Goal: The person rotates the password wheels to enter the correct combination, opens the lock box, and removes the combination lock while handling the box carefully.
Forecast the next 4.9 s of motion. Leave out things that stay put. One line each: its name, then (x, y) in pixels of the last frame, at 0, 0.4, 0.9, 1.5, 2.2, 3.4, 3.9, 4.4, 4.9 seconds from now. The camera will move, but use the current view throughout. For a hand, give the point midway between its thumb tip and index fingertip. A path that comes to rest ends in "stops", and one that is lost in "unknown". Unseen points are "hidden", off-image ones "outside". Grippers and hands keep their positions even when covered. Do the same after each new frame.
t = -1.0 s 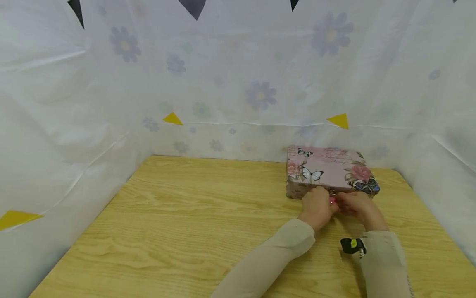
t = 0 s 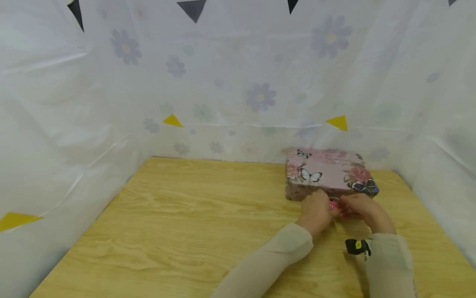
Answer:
small pink combination padlock: (333, 204) (331, 203) (329, 204) (327, 207) (320, 202) (290, 196) (283, 199) (280, 205) (280, 208)
left hand: (333, 206) (332, 205) (331, 208) (330, 211) (323, 206) (292, 201) (285, 205) (282, 208) (280, 207)
right hand: (340, 203) (338, 202) (337, 204) (337, 207) (326, 198) (297, 193) (291, 199) (283, 203) (285, 206)

